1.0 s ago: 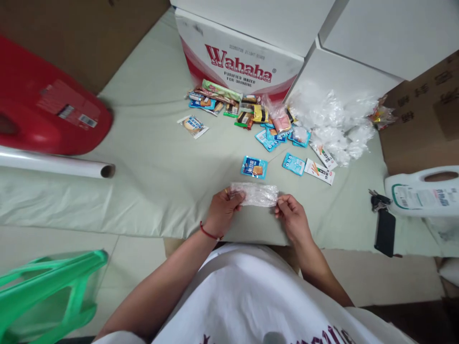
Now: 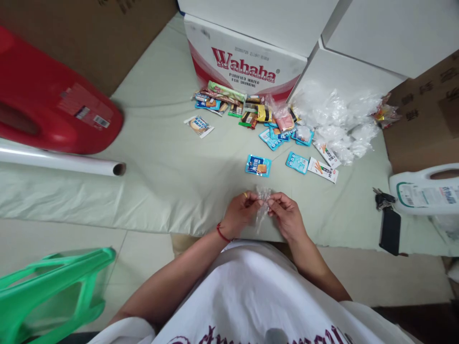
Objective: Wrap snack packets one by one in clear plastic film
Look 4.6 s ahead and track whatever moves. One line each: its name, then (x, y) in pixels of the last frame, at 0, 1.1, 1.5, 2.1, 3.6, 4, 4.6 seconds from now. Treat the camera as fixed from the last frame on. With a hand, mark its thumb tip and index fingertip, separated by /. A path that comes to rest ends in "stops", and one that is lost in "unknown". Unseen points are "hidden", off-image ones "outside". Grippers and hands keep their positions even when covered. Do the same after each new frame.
clear plastic film sheet: (263, 206) (262, 195) (265, 193) (267, 193) (264, 193) (267, 199) (254, 212)
left hand: (266, 202)/(258, 204) (258, 202)/(253, 209) (259, 205)/(256, 212) (254, 194)/(253, 206) (234, 198)/(227, 198) (234, 198)/(224, 199) (225, 213)/(216, 216)
right hand: (269, 201)/(268, 203) (277, 207)/(280, 197) (259, 210)/(256, 213) (268, 209)/(268, 211) (297, 209)/(298, 211) (312, 223)/(310, 223) (250, 173)/(253, 157)

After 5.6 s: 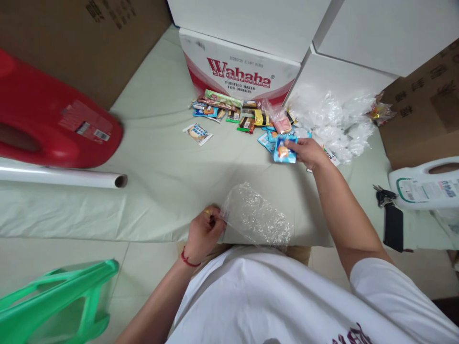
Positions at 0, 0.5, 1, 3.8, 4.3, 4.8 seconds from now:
clear plastic film sheet: (258, 216) (256, 215) (255, 213) (255, 213) (256, 214) (262, 204)
blue snack packet with orange picture: (285, 149) (270, 134) stops
light blue snack packet: (285, 158) (272, 146) stops
heap of crumpled clear plastic film: (332, 124) (332, 124) (329, 117) (318, 116) (325, 121) (325, 121)
left hand: (223, 222)/(221, 221) (220, 221)/(220, 222) (219, 220)/(219, 223) (221, 216)/(223, 218) (222, 219)/(220, 221) (234, 198)/(228, 201)
right hand: (282, 141)/(287, 148) (304, 136)/(305, 131) (335, 129)/(342, 118) (335, 113)/(334, 117) (351, 133)/(354, 134) (348, 155)/(344, 154)

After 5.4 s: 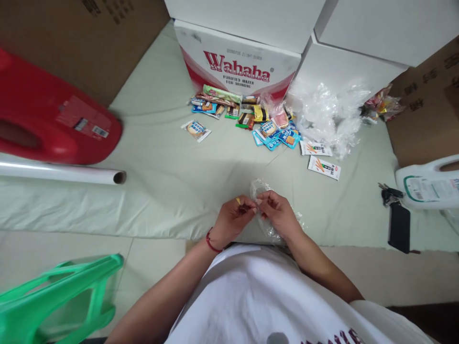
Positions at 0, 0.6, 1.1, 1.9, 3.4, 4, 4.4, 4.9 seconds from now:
clear plastic film sheet: (268, 208) (275, 213) (282, 210) (283, 214) (267, 185) (254, 193) (249, 194) (253, 200)
left hand: (259, 211)/(254, 212) (259, 203)/(255, 207) (260, 202)/(257, 210) (264, 206)/(259, 211) (241, 177)/(243, 180) (235, 186)/(236, 190) (230, 203)/(222, 181) (220, 178)/(221, 190)
right hand: (256, 199)/(257, 202) (264, 202)/(263, 209) (261, 207)/(260, 211) (262, 205)/(263, 210) (269, 218)/(270, 223) (267, 185)/(267, 186) (265, 190)/(263, 194) (286, 195)/(285, 199)

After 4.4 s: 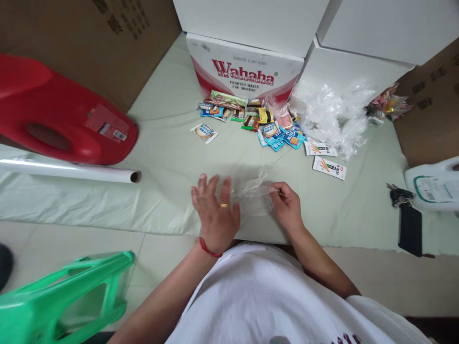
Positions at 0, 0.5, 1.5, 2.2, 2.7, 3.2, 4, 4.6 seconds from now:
left hand: (236, 201)/(229, 179) (227, 176)/(228, 188) unknown
right hand: (270, 189)/(268, 192) (290, 194)/(289, 197) (285, 169)/(285, 173) (289, 176)/(289, 177) (284, 165)/(284, 160) (288, 155)/(294, 156) (293, 198)/(297, 199) (300, 203)/(300, 199)

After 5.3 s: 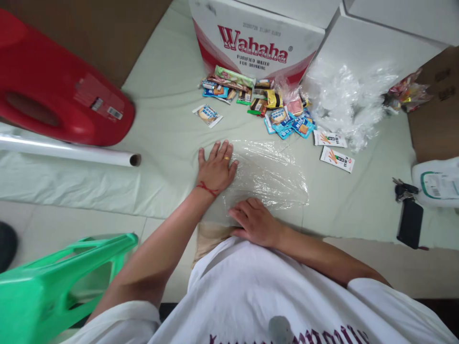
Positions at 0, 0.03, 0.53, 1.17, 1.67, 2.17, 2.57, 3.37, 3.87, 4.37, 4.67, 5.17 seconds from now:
clear plastic film sheet: (265, 178) (265, 178) (265, 180) (249, 179) stops
white and blue biscuit packet: (208, 115) (208, 115) (208, 115) (208, 115) (208, 115) (208, 115) (201, 110) (252, 169) (252, 171) (252, 171) hidden hidden
green-edged brown biscuit packet: (257, 104) (257, 104) (257, 104) (257, 104) (257, 104) (257, 104) (257, 104) (257, 104) (251, 106) (261, 154) (251, 167) (252, 167)
left hand: (235, 162)/(232, 145) (236, 162)/(232, 145) (235, 160)/(232, 144) (242, 171)/(232, 146) (237, 173)/(232, 148) (234, 169)/(234, 150) stops
right hand: (230, 232)/(228, 214) (228, 231)/(226, 211) (240, 221)/(237, 224) (245, 189)/(241, 180) (294, 136)/(294, 129) (265, 125)/(274, 116) (202, 120)/(209, 110) (249, 180)/(248, 154) (247, 108)/(255, 103) (260, 160)/(253, 147) (251, 174)/(243, 159) (295, 201)/(297, 182)

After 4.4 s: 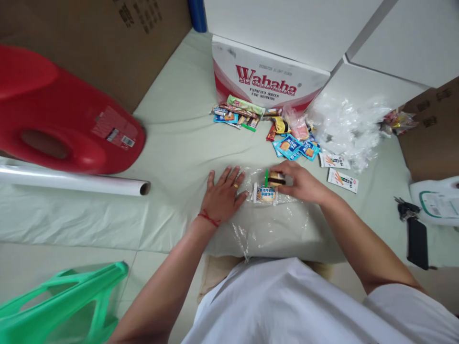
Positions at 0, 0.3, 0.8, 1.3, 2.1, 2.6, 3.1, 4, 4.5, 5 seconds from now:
clear plastic film sheet: (267, 210) (267, 210) (267, 210) (267, 210) (272, 206) (277, 210) (268, 214) (273, 210) (279, 212) (287, 217)
green-edged brown biscuit packet: (276, 179) (265, 191) (266, 191) (266, 191) (266, 191) (267, 191) (263, 196) (270, 200) (275, 200) (275, 200)
right hand: (276, 186)/(268, 172) (266, 199)/(258, 183) (313, 227)/(315, 208) (284, 228)/(283, 222) (292, 171)/(287, 170) (266, 199)/(264, 184) (268, 201)/(261, 188) (276, 205)/(262, 192) (276, 178)/(268, 153) (291, 193)/(287, 196)

